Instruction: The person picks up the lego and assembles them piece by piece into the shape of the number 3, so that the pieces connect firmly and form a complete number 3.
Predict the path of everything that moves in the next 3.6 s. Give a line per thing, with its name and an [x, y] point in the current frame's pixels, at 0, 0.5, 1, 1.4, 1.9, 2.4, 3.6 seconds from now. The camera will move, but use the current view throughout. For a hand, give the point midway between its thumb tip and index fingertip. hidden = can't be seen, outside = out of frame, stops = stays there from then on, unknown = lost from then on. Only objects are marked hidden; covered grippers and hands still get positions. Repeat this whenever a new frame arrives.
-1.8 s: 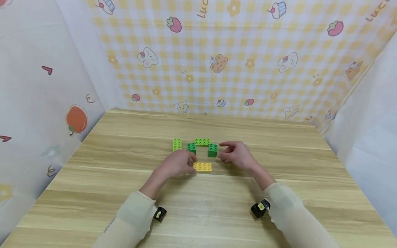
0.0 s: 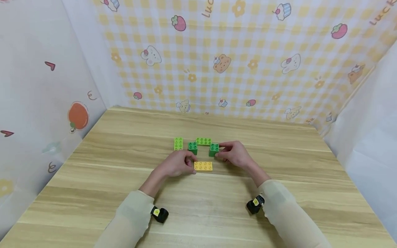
dark green square brick: [214, 149] [215, 151] [214, 151] [214, 153] [214, 153] [213, 155] [211, 157]
right hand: [215, 151] [216, 151] [215, 152] [214, 154] [214, 155] [214, 157] [212, 159]

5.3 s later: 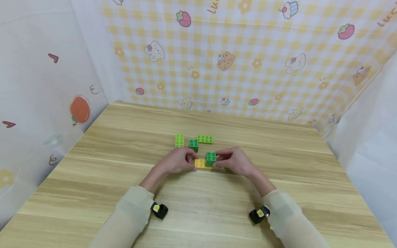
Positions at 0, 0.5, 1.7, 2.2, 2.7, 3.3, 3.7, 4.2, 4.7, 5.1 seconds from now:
left hand: [194, 166] [195, 166] [194, 166] [195, 166] [194, 166] [194, 166] [194, 166] [194, 164] [184, 151] [175, 144]

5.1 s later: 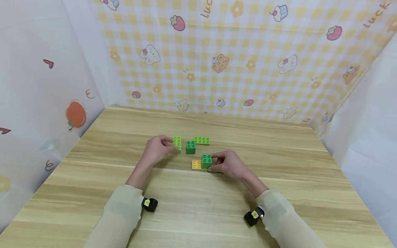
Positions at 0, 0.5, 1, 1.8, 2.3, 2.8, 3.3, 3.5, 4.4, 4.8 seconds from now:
lime green rectangular brick: [177, 143] [176, 143] [177, 143] [177, 142] [177, 140] [180, 137] [184, 135] [186, 136] [194, 143] [198, 147]
left hand: [172, 146] [172, 149] [175, 153] [171, 149] [170, 145] [173, 142] [176, 140] [177, 140] [185, 146] [188, 150]

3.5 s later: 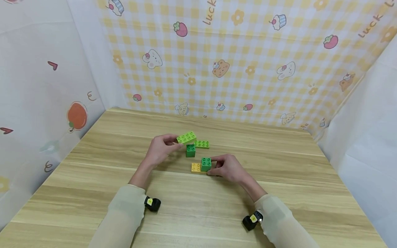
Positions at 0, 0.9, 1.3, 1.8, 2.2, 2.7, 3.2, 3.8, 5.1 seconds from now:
lime green rectangular brick: [187, 138] [195, 146] [198, 150] [199, 153] [201, 155] [201, 157] stops
left hand: [178, 142] [186, 149] [189, 152] [190, 155] [191, 157] [192, 158] [193, 159] [193, 160] [194, 163]
right hand: [205, 168] [205, 168] [204, 168] [205, 168] [205, 168] [205, 168] [205, 166] [207, 161] [206, 160]

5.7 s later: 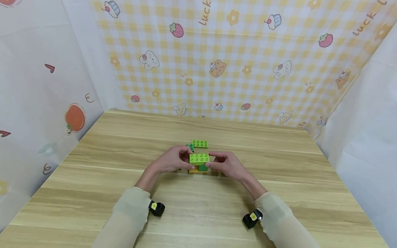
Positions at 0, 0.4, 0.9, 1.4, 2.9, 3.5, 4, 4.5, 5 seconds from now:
left hand: [191, 165] [191, 165] [187, 163] [181, 151] [184, 151] [184, 149] stops

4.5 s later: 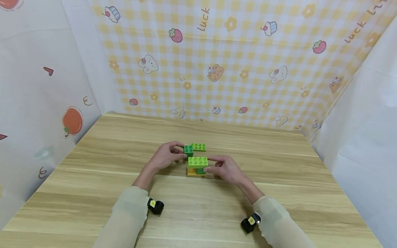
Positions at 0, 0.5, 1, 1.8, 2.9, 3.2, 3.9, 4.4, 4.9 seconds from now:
dark green square brick: [189, 151] [190, 150] [191, 149] [196, 148] [202, 152] [203, 153] [204, 156] stops
left hand: [183, 151] [184, 151] [186, 150] [191, 149] [197, 152] [199, 154] [199, 159] stops
right hand: [202, 165] [202, 165] [202, 165] [202, 165] [205, 152] [205, 152] [205, 153] stops

